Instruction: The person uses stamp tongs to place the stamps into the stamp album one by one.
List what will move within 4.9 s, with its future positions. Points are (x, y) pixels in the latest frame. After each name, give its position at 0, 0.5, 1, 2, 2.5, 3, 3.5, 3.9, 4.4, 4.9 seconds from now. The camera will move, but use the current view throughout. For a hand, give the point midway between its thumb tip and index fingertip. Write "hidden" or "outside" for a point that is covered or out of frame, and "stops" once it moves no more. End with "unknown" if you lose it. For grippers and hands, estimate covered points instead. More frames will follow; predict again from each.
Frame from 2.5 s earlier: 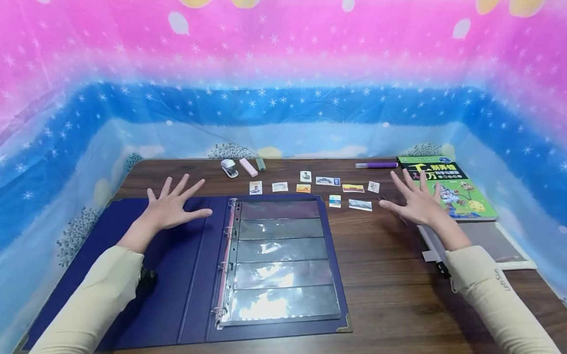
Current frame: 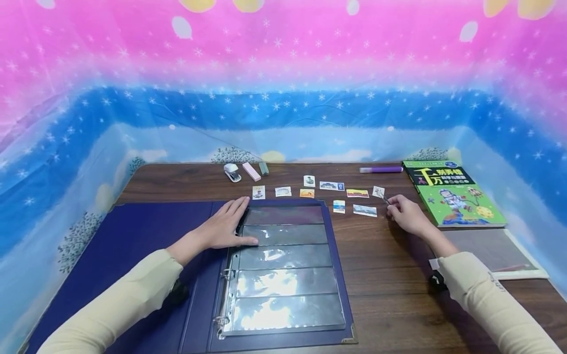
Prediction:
metal stamp tongs: (385, 201) (381, 200) (381, 209) (379, 211) (378, 205) (351, 193) (330, 191) (318, 188) (295, 190) (288, 202)
long blue-gray landscape stamp: (365, 210) (365, 210) (365, 210) (363, 210) (363, 204) (334, 192) (312, 191) (300, 188) (279, 194) (273, 206)
right hand: (379, 203) (374, 200) (375, 209) (373, 211) (373, 204) (346, 192) (324, 192) (312, 187) (291, 189) (283, 198)

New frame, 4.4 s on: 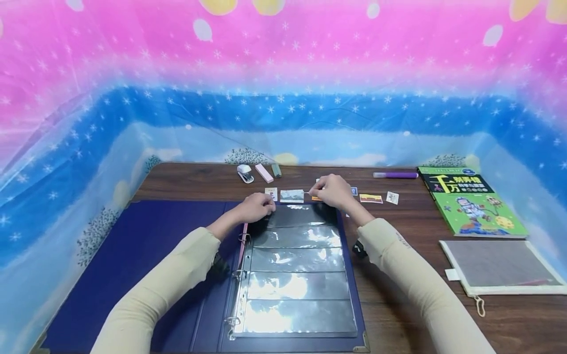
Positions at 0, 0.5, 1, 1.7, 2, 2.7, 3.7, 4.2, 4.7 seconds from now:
metal stamp tongs: (307, 193) (300, 204) (292, 208) (291, 209) (291, 211) (289, 215) (288, 212) (291, 202) (308, 188)
long blue-gray landscape stamp: (291, 196) (285, 208) (278, 216) (277, 216) stops
right hand: (304, 192) (295, 200) (289, 206) (287, 206) (288, 208) (286, 211) (285, 208) (288, 198) (303, 186)

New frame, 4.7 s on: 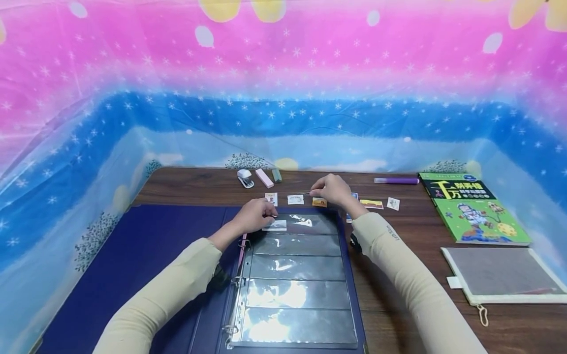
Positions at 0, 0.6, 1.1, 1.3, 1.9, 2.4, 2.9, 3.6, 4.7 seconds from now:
metal stamp tongs: (308, 193) (307, 197) (306, 199) (306, 199) (309, 195) (310, 210) (309, 214) (310, 217) (332, 198)
white stamp with gray picture: (295, 200) (295, 200) (294, 201) (294, 201) (296, 199) (298, 217) (297, 223) stops
right hand: (304, 191) (302, 195) (304, 196) (303, 197) (307, 193) (308, 206) (306, 211) (306, 211) (328, 196)

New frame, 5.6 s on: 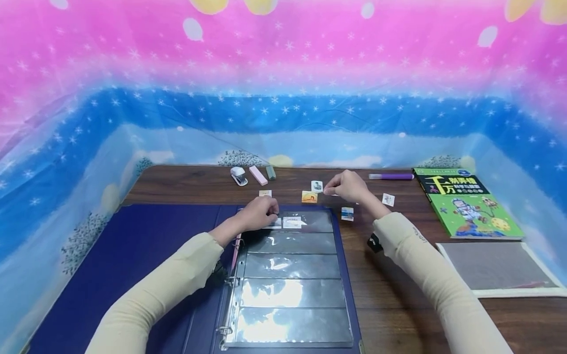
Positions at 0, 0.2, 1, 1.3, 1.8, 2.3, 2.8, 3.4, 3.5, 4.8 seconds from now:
metal stamp tongs: (322, 193) (322, 196) (324, 211) (322, 212) (322, 214) (323, 216) (322, 200) (285, 191) (282, 190) (272, 195)
orange stamp: (309, 197) (310, 201) (313, 217) (311, 218) (312, 221) stops
left hand: (272, 214) (273, 212) (276, 213) (276, 213) (276, 213) (275, 214) (275, 216) (266, 237) stops
right hand: (318, 191) (318, 193) (320, 207) (318, 208) (318, 210) (319, 211) (318, 198) (284, 190) (282, 190) (270, 192)

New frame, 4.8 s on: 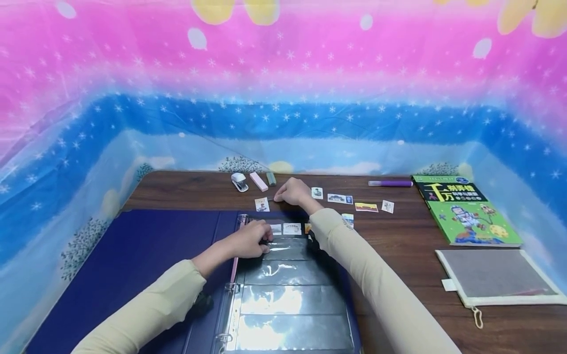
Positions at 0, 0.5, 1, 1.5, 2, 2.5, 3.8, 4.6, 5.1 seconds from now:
metal stamp tongs: (272, 201) (273, 190) (280, 203) (287, 220) (288, 225) (281, 233) stops
portrait stamp: (262, 205) (262, 197) (269, 208) (276, 226) (276, 230) (269, 241) stops
right hand: (271, 197) (272, 190) (280, 201) (287, 217) (286, 222) (280, 229) stops

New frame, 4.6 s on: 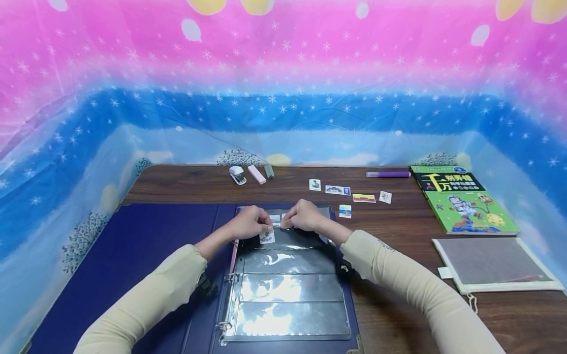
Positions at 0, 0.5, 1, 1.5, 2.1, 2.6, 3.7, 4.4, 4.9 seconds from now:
metal stamp tongs: (278, 227) (277, 226) (277, 224) (275, 223) (272, 228) (272, 232) (272, 227) (329, 186) (327, 181)
right hand: (276, 223) (276, 222) (275, 222) (273, 220) (271, 224) (271, 227) (271, 222) (324, 184) (323, 180)

